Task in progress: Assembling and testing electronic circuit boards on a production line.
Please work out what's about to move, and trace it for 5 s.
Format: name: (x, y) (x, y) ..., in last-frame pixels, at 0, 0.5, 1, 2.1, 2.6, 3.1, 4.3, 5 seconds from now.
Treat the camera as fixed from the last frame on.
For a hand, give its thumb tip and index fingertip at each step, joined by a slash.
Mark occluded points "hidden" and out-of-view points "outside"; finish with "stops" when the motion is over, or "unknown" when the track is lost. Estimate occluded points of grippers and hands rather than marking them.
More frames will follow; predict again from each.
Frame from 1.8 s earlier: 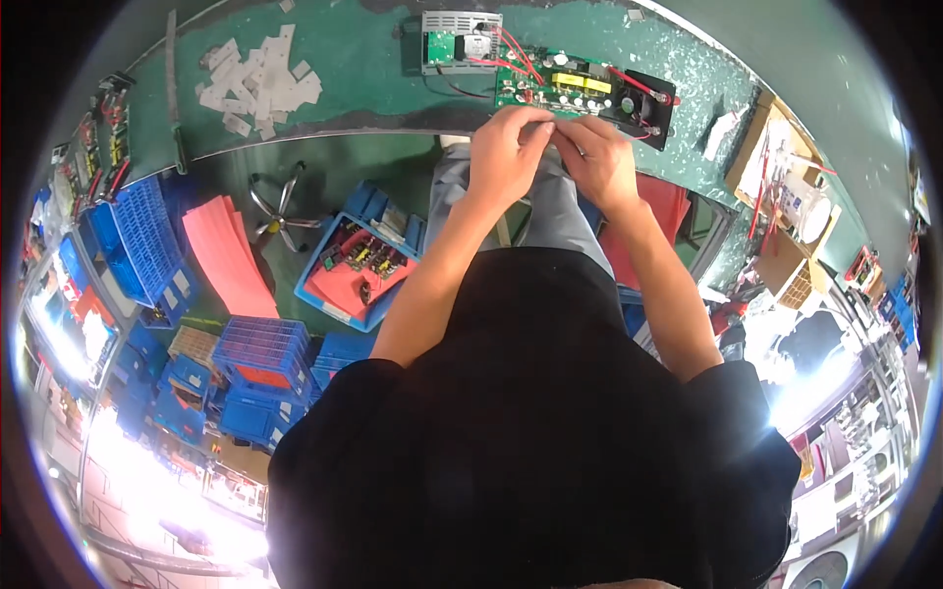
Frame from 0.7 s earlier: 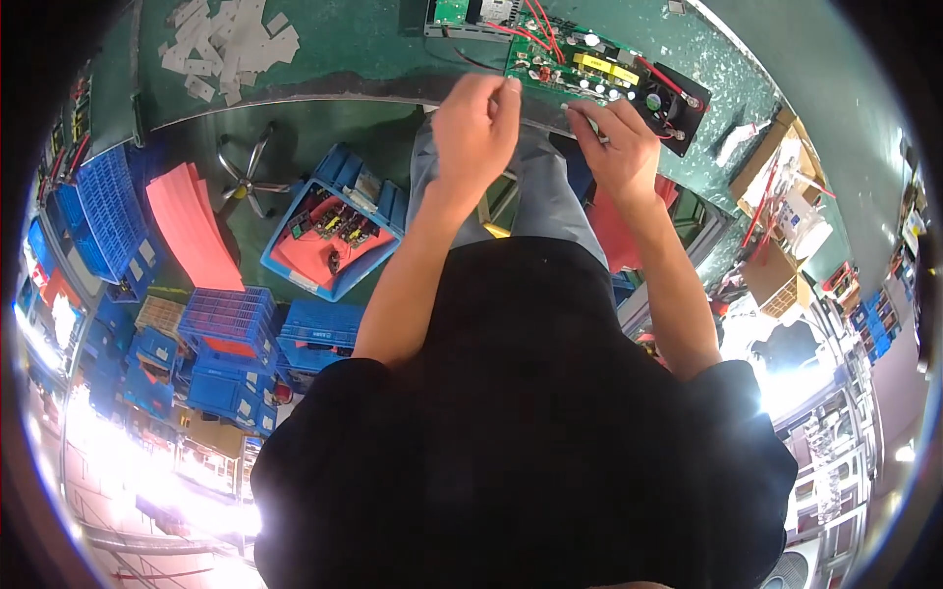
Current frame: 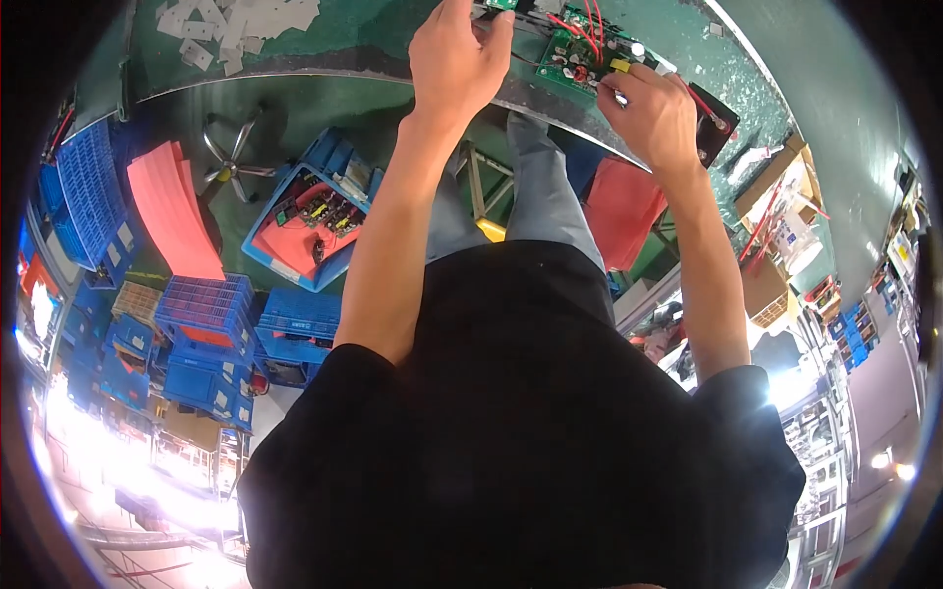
white glue tube: (748, 161) (748, 161) (748, 161) (748, 161) (753, 146) (773, 218) (663, 108) (660, 107)
left hand: (515, 8)/outside (519, 16)/(490, 13) (518, 21)/(484, 17) (475, 41)/(441, 23) (516, 73)/(490, 89) (745, 200)/(733, 180) (536, 50)/outside (603, 107)/(531, 34)
right hand: (615, 88)/(618, 88) (601, 82)/(607, 76) (604, 80)/(608, 76) (733, 229)/(721, 230) (717, 133)/(733, 147) (730, 201)/(714, 196) (630, 83)/(641, 79) (632, 83)/(641, 76)

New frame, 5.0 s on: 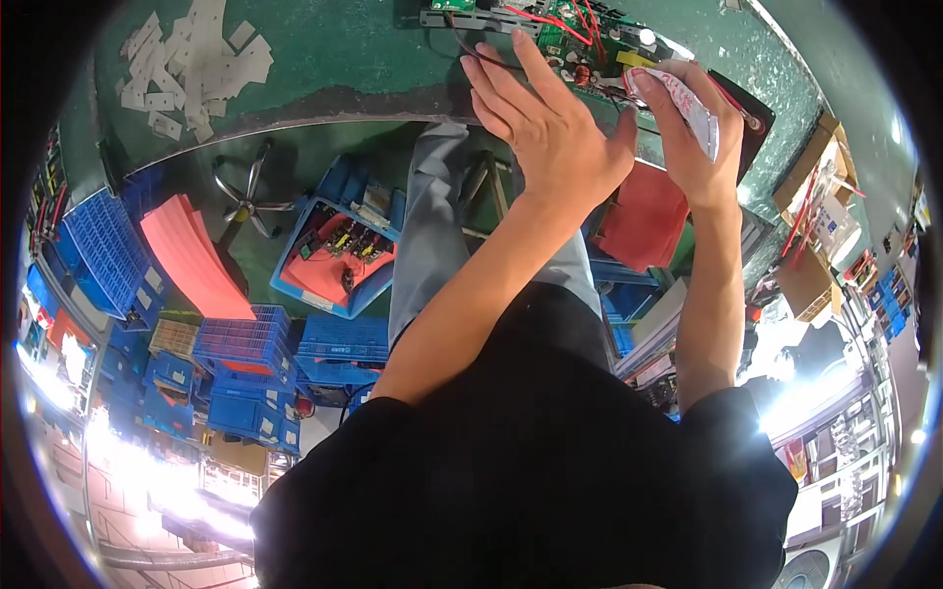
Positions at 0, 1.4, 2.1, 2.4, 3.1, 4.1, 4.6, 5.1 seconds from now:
green circuit board assembly with black end panels: (609, 59) (609, 59) (609, 59) (609, 59) (587, 26) outside outside outside
white glue tube: (687, 109) (657, 140) (712, 144) (815, 182) (773, 174) stops
long red applicator stick: hidden hidden hidden hidden (772, 168) (785, 211) (700, 89) (708, 91)
left hand: (620, 111)/(518, 37) (617, 114)/(522, 40) (626, 111)/(520, 39) (571, 115)/(475, 46) (665, 93)/(690, 81) outside outside outside
right hand: (648, 80)/(657, 69) (645, 96)/(657, 84) (687, 90)/(698, 90) (810, 157)/(802, 145) (783, 218)/(777, 212) (817, 233)/(812, 217) (742, 110)/(735, 100) (745, 106)/(739, 95)

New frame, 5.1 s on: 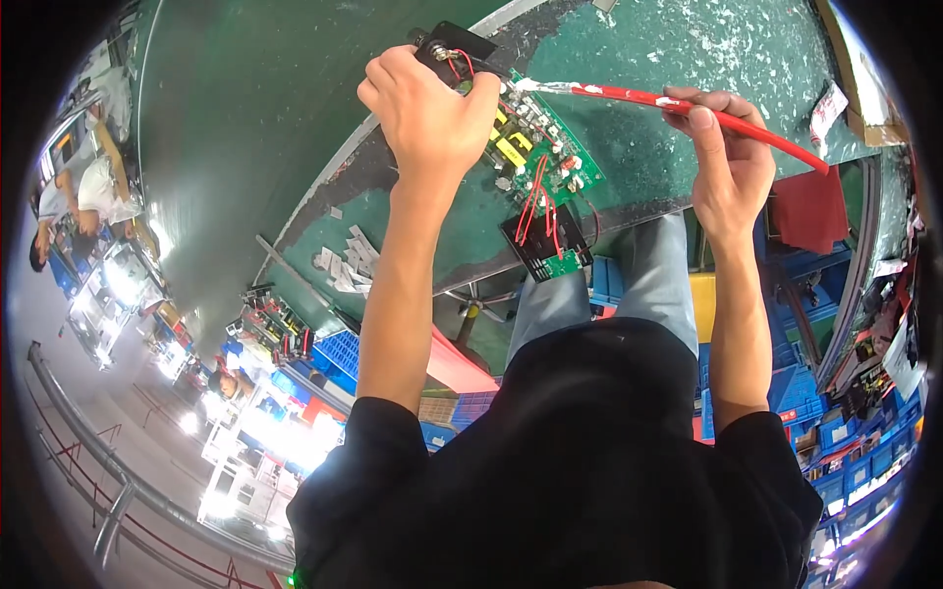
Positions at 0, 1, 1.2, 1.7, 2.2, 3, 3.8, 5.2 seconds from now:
green circuit board assembly with black end panels: (525, 146) (526, 147) (528, 147) (528, 146) (527, 146) (528, 147) (529, 148) (508, 156)
long red applicator stick: (684, 107) (691, 120) (690, 123) (696, 125) (692, 140) (710, 146) (704, 168) hidden
left hand: (484, 76)/(428, 57) (482, 76)/(429, 57) (482, 76)/(427, 56) (479, 77)/(424, 57) (478, 76)/(423, 57) (479, 75)/(422, 60) (477, 79)/(422, 63) (432, 102)/(398, 78)
right hand: (700, 111)/(697, 95) (705, 123)/(702, 106) (699, 124)/(696, 109) (712, 130)/(709, 115) (710, 145)/(706, 132) (729, 154)/(725, 140) (728, 169)/(724, 159) (819, 74)/(813, 77)

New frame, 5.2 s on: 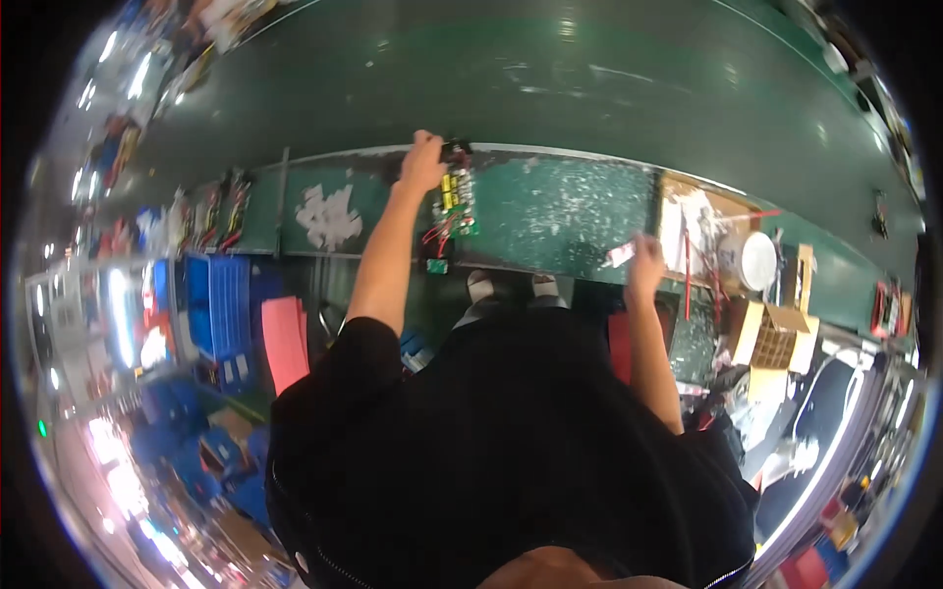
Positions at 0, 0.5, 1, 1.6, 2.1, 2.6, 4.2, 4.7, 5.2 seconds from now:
green circuit board assembly with black end panels: (455, 199) (466, 200) (490, 181) (449, 214) (449, 214) (449, 214) (449, 214) (415, 226) (338, 402)
pink foam sheet: (284, 342) (284, 342) (284, 342) (290, 379) (285, 384) (378, 411) (388, 414) stops
left hand: (445, 163)/(444, 142) (430, 220)/(404, 205) (514, 475)/(519, 476) (311, 378)/(317, 391) (308, 394)/(308, 394) (382, 444)/(383, 442) (422, 420)/(426, 421) (489, 470)/(498, 470) (482, 428)/(485, 428)
right hand: (635, 234)/(633, 237) (457, 161)/(461, 147) (480, 138)/(461, 112) (386, 343)/(385, 335) (358, 317)/(365, 306) (401, 374)/(391, 354) (487, 149)/(482, 123) (422, 150)/(424, 126) (335, 341)/(342, 325)

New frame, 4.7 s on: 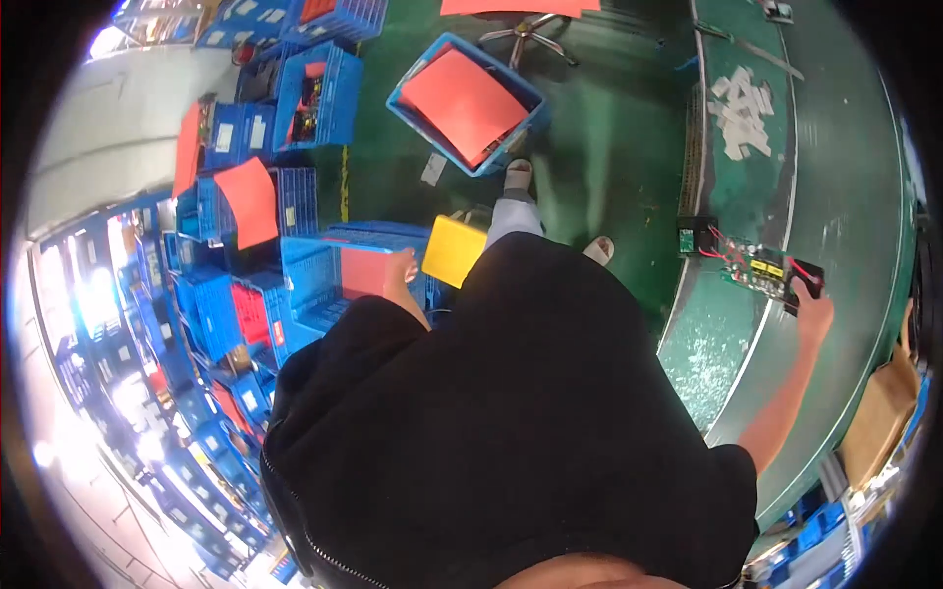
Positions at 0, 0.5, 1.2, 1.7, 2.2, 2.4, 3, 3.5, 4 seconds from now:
green circuit board assembly with black end panels: (754, 268) (527, 85) (464, 138) stops
left hand: (415, 244)/(416, 252) (461, 222)/(460, 223) (454, 184)/(460, 192) (479, 177)/(482, 186) (475, 201)/(471, 199) (491, 162)/(488, 159) (708, 287)/(710, 291) (712, 368)/(700, 381) (725, 276)/(721, 285)
right hand: (801, 278)/(813, 279) (616, 92)/(631, 100) (495, 149)/(509, 159) (498, 156)/(533, 162) (587, 165)/(608, 175) (702, 296)/(694, 296) (704, 288)/(709, 298) (716, 378)/(715, 380) (745, 288)/(730, 270)

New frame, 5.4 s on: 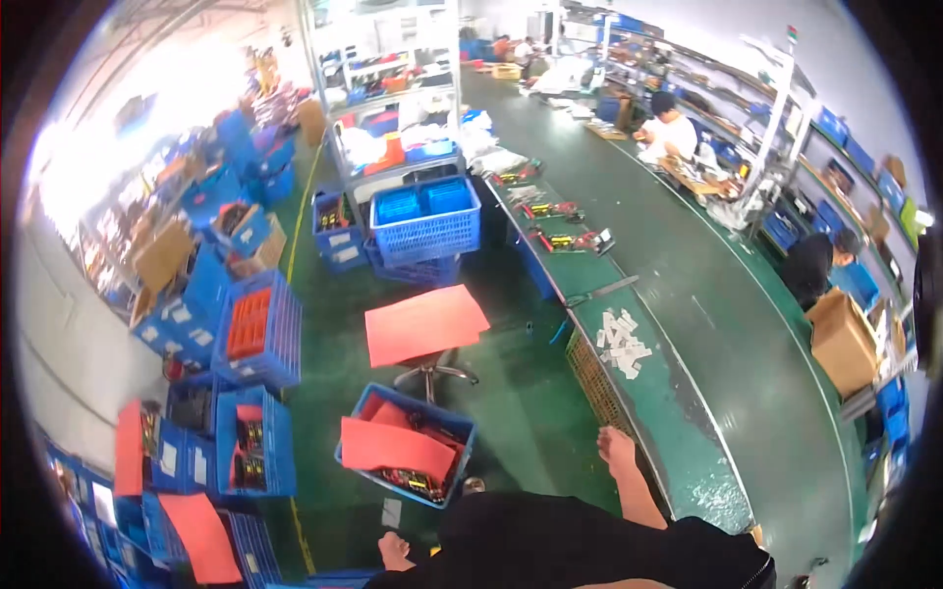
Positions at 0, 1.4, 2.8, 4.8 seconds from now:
circuit board assembly with yellow transformers: (815, 587) (815, 587) (815, 587) (782, 540)
left hand: (391, 529)/(397, 534) (432, 506)/(435, 510) (473, 488)/(470, 493) (452, 543)/(451, 532)
right hand: (612, 427)/(605, 431) (659, 468)/(659, 466) (702, 472)/(701, 472) (781, 547)/(779, 541)

